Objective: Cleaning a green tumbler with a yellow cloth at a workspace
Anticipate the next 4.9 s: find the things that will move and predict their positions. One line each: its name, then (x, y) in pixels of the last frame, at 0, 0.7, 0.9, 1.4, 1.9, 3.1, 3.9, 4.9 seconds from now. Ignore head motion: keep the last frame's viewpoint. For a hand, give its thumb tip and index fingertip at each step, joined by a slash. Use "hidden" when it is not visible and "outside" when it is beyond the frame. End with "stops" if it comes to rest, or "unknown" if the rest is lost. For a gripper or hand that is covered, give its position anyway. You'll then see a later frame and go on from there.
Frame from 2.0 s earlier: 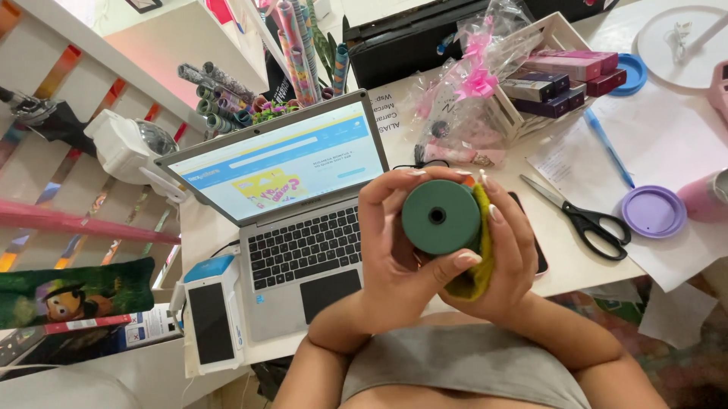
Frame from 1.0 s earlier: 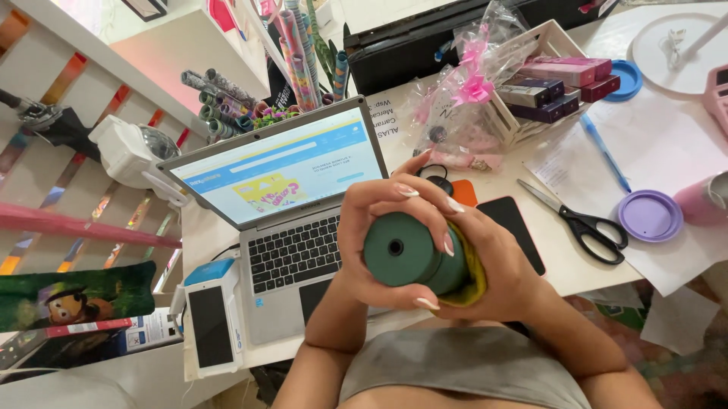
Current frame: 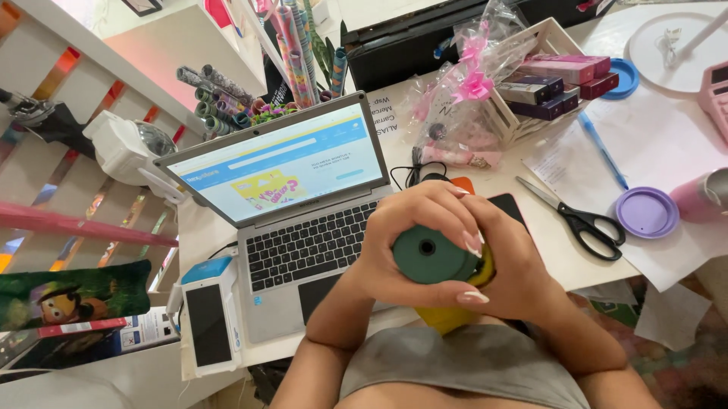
green tumbler: (438, 256) (409, 212) (413, 215) (434, 230) (423, 224) (486, 218) (451, 251) (450, 242)
yellow cloth: (464, 293) (487, 238) (456, 240) (476, 269) (495, 250) (604, 225) (520, 219) (452, 269)
left hand: (481, 298)/(465, 248) (407, 184)/(361, 162) (443, 208)/(394, 176) (459, 236)/(421, 199) (382, 228)/(334, 182) (494, 249)/(511, 216) (423, 274)/(401, 238) (387, 298)/(371, 252)
right hand: (441, 289)/(458, 200) (411, 251)/(424, 222) (413, 254)/(454, 192) (429, 280)/(457, 190) (459, 272)/(458, 183) (484, 248)/(496, 181) (428, 286)/(415, 237) (371, 298)/(363, 270)

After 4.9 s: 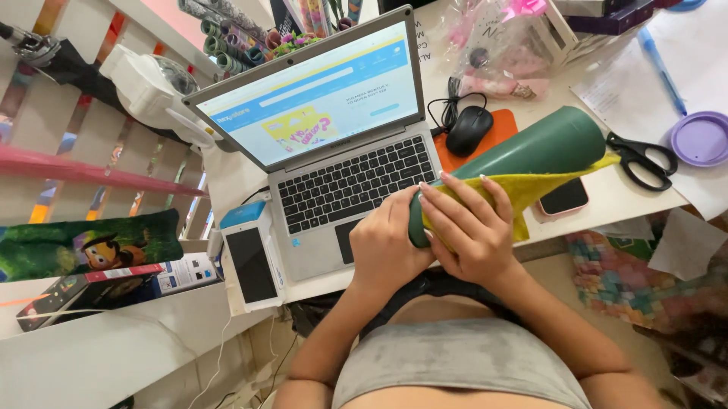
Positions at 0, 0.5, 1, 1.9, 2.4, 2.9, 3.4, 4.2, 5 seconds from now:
green tumbler: (506, 173) (521, 158) (499, 173) (503, 148) (502, 156) (505, 156) (498, 169) (512, 136) (488, 182)
yellow cloth: (512, 199) (565, 165) (557, 187) (569, 150) (562, 154) (539, 186) (538, 178) (550, 160) (525, 209)
left hand: (434, 232)/(418, 187) (465, 221)/(432, 169) (447, 210)/(443, 151) (446, 202)/(436, 135) (452, 205)/(435, 140) (462, 196)/(463, 128) (460, 205)/(478, 141) (499, 137)/(462, 85) (515, 197)/(486, 162)
right hand: (425, 231)/(416, 204) (466, 191)/(454, 165) (527, 150)/(515, 133) (475, 200)/(464, 176) (526, 153)/(508, 125) (552, 120)/(533, 110) (494, 232)/(501, 124) (488, 175)/(555, 108) (489, 227)/(502, 131)

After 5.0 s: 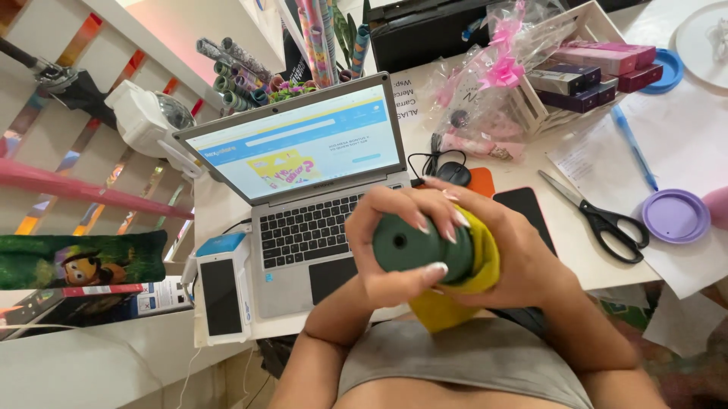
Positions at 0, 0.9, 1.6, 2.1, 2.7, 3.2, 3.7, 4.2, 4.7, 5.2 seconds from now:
green tumbler: (430, 244) (414, 230) (406, 242) (418, 273) (426, 269) (431, 269) (415, 259) (427, 267) (432, 253) (423, 252)
yellow cloth: (472, 273) (478, 236) (476, 246) (474, 274) (471, 296) (500, 282) (485, 256) (486, 243) (487, 237) (489, 231)
left hand: (441, 265)/(417, 227) (410, 233)/(354, 208) (364, 265)/(313, 228) (425, 305)/(372, 258) (437, 304)/(408, 254) (393, 331)/(369, 279) (377, 326)/(344, 276) (441, 306)/(421, 263) (415, 321)/(372, 274) (396, 331)/(349, 280)
right hand: (441, 286)/(450, 195) (441, 260)/(464, 214) (482, 267)/(460, 206) (489, 286)/(451, 214) (494, 262)/(442, 210) (479, 205)/(441, 222) (475, 191)/(436, 183) (486, 257)/(453, 204) (492, 197)/(444, 186) (503, 192)/(466, 172)

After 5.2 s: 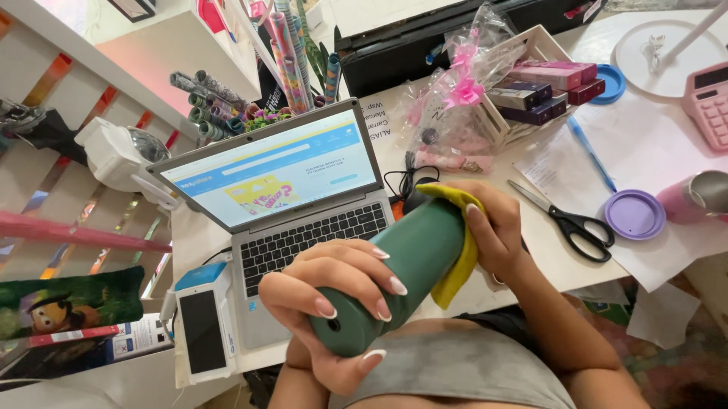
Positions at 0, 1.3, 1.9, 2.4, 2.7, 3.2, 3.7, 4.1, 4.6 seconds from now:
green tumbler: (398, 270) (402, 266) (387, 259) (404, 277) (401, 267) (399, 268) (387, 264) (377, 263) (399, 275)
yellow cloth: (462, 244) (465, 241) (442, 256) (455, 262) (450, 244) (453, 260) (456, 269) (469, 260) (452, 270)
left hand: (374, 351)/(324, 305) (373, 327)/(323, 288) (351, 330)/(294, 293) (386, 329)/(337, 292) (394, 335)/(337, 302) (384, 307)/(337, 271) (333, 320)/(283, 280) (333, 293)/(294, 246) (380, 310)/(332, 272)
right hand: (470, 206)/(436, 190) (476, 232)/(432, 201) (452, 291)/(418, 244) (458, 288)/(422, 230) (457, 286)/(432, 238) (448, 292)/(425, 226) (466, 227)/(436, 204) (438, 307)/(414, 245) (452, 283)/(420, 224)

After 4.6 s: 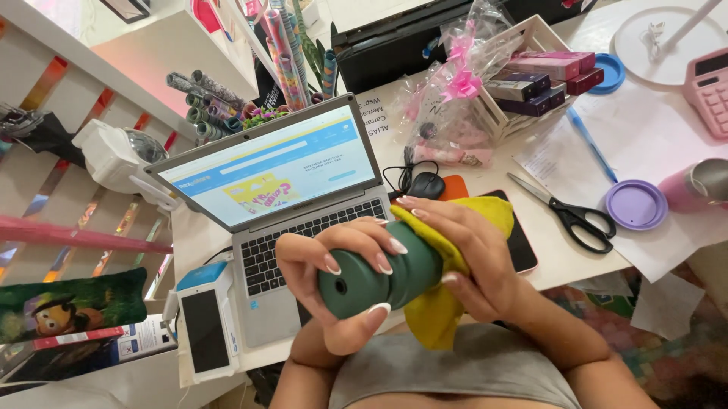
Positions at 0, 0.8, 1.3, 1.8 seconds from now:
yellow cloth: (449, 261) (460, 238) (452, 258) (457, 231)
left hand: (377, 302)/(328, 266) (378, 285)/(330, 251) (371, 308)/(315, 279) (347, 323)/(292, 287)
right hand: (449, 275)/(417, 216) (434, 299)/(419, 237) (456, 223)/(421, 193) (461, 258)/(434, 213)

